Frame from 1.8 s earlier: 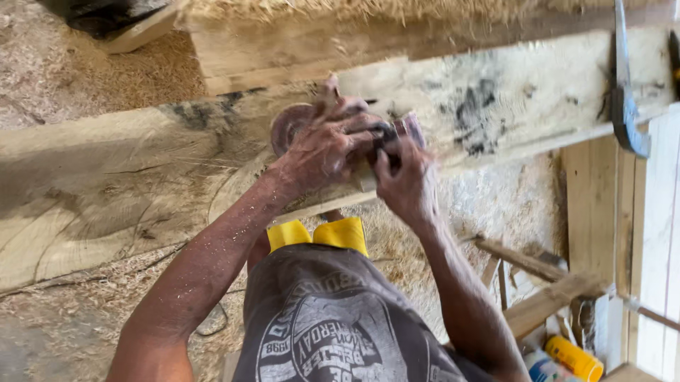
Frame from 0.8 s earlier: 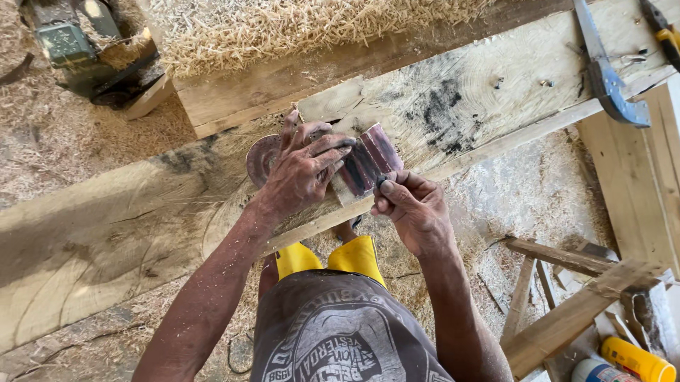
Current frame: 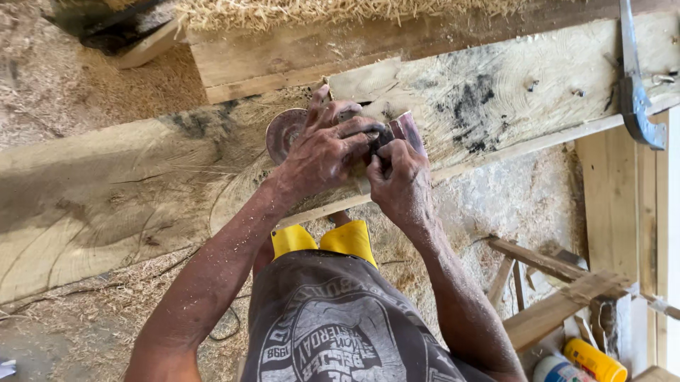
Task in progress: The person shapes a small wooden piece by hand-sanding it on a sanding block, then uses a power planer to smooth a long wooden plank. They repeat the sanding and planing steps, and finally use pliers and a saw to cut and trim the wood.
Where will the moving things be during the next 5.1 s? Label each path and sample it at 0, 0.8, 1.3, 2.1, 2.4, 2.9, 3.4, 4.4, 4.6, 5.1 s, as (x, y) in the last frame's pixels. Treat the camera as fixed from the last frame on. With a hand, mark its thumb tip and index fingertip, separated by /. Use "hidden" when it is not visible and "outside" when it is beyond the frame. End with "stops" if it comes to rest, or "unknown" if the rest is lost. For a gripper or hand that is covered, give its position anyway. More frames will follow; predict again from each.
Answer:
small black block (carbon brush): (384, 163) (386, 180) (397, 188) (392, 166) (395, 158) (390, 169) (378, 169) (375, 166) (378, 166) (372, 171)
left hand: (365, 175)/(378, 143) (374, 171)/(379, 146) (369, 173)/(379, 145) (369, 174)/(378, 149) (367, 172)/(381, 145) (376, 174)/(386, 158) (373, 176)/(379, 164) (366, 175)/(371, 165) (369, 173)/(371, 164) (346, 165)/(353, 153)
right hand: (378, 167)/(387, 167) (378, 173)/(387, 172) (385, 172)/(392, 170) (383, 170)/(393, 170) (384, 157)/(390, 159) (401, 174)/(393, 174) (390, 180)/(379, 170) (383, 177)/(382, 167) (380, 181)/(381, 168) (375, 173)/(379, 165)

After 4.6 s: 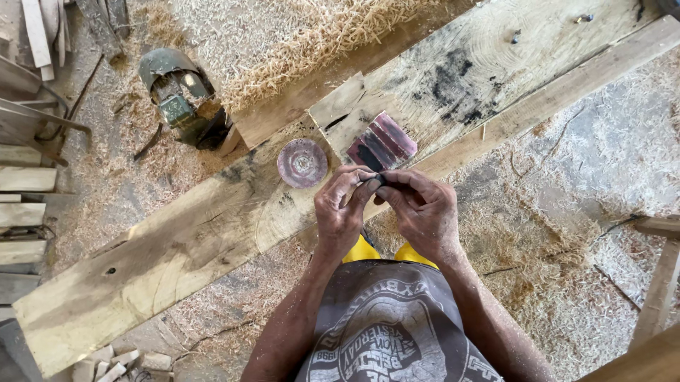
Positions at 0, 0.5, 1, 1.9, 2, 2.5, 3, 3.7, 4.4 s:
small black block (carbon brush): (379, 177) (384, 182) (387, 186) (395, 188) (386, 182) (385, 183) (387, 180) (393, 180) (387, 183)
left hand: (375, 185)/(375, 177) (361, 184)/(363, 172) (373, 179)/(367, 166) (367, 179)/(365, 168) (367, 179)/(365, 166) (367, 181)/(366, 167) (369, 182)/(367, 169) (376, 182)/(373, 170) (369, 179)/(369, 170)
right hand: (382, 190)/(381, 179) (388, 183)/(389, 175) (383, 183)/(383, 176) (389, 186)/(392, 186) (389, 189)/(390, 186) (385, 188)/(386, 180) (388, 183)/(390, 184) (393, 182)/(397, 187) (387, 184)/(388, 179)

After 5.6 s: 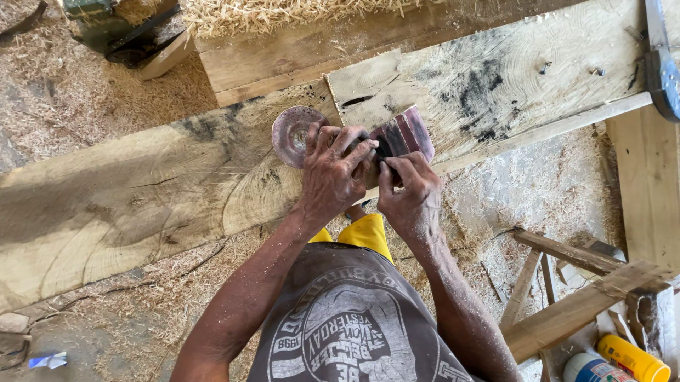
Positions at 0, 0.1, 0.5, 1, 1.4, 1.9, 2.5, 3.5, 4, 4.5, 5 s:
small black block (carbon brush): (386, 162) (385, 166) (389, 170) (392, 178) (389, 167) (391, 186) (435, 185) outside outside outside outside
left hand: (372, 158)/(373, 144) (372, 159)/(373, 145) (373, 163)/(372, 147) (371, 161)/(372, 147) (367, 167)/(371, 147) (372, 169)/(370, 151) (394, 171)/(403, 156) outside outside outside outside
right hand: (385, 167)/(386, 164) (385, 169)/(389, 165) (386, 168)/(392, 172) (386, 168)/(391, 170) (385, 167)/(391, 171) (382, 171)/(390, 172) (445, 191)/(435, 191) outside outside outside outside

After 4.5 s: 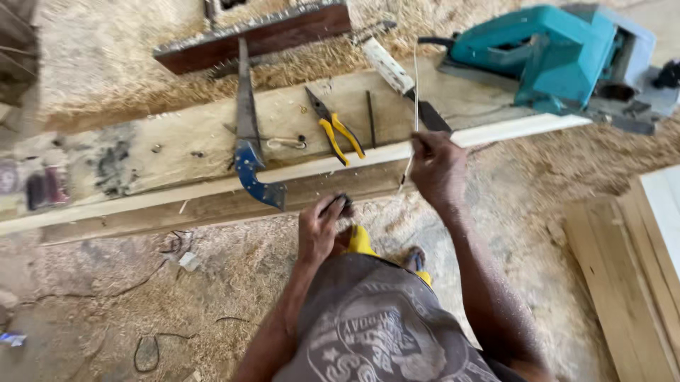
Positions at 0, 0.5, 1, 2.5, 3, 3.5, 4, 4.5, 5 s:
small black block (carbon brush): (345, 202) (300, 179) (379, 149) outside hidden hidden hidden hidden hidden
yellow-handled needle-nose pliers: (330, 122) (318, 123) (429, 198) outside outside outside outside outside outside
left hand: (342, 200)/(344, 192) (299, 184)/(299, 174) (376, 155)/(381, 146) outside outside outside outside stops
right hand: (414, 140)/(414, 133) (323, 149)/(338, 139) (429, 217)/(426, 201) outside outside outside outside outside outside

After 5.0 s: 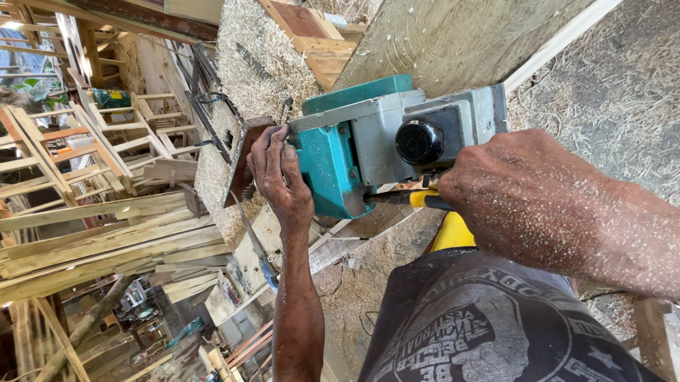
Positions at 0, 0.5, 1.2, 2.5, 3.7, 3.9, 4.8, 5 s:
yellow-handled needle-nose pliers: (418, 198) (427, 208) (436, 195) (443, 213) (429, 198) (424, 196) (403, 193) (399, 192)
left hand: (288, 149)/(286, 127) (288, 150)/(284, 129) (364, 203)/(363, 184) (359, 206)/(358, 195) (340, 205)/(321, 181) (337, 203)/(320, 182) (336, 207)/(319, 186) (336, 207)/(320, 189)
right hand: (488, 206)/(480, 204) (497, 222)/(478, 207) (499, 216)/(462, 185) (506, 243)/(457, 208) (489, 225)/(451, 190) (482, 212)/(450, 180) (452, 217)/(447, 207) (443, 213)/(440, 207)

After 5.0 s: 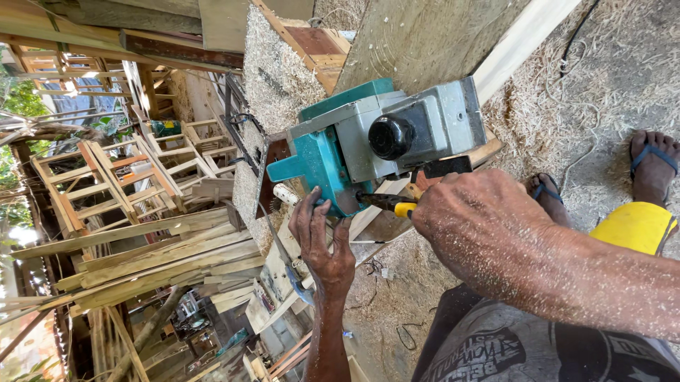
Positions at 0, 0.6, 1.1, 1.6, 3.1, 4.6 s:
left hand: (349, 219)/(332, 203) (357, 218)/(353, 199) (355, 219)/(352, 199) (356, 219)/(352, 199) (358, 218)/(345, 199) (357, 215)/(346, 196)
right hand: (445, 226)/(443, 219) (464, 233)/(445, 210) (470, 232)/(446, 203) (474, 233)/(450, 197) (473, 233)/(452, 208) (456, 233)/(452, 216)

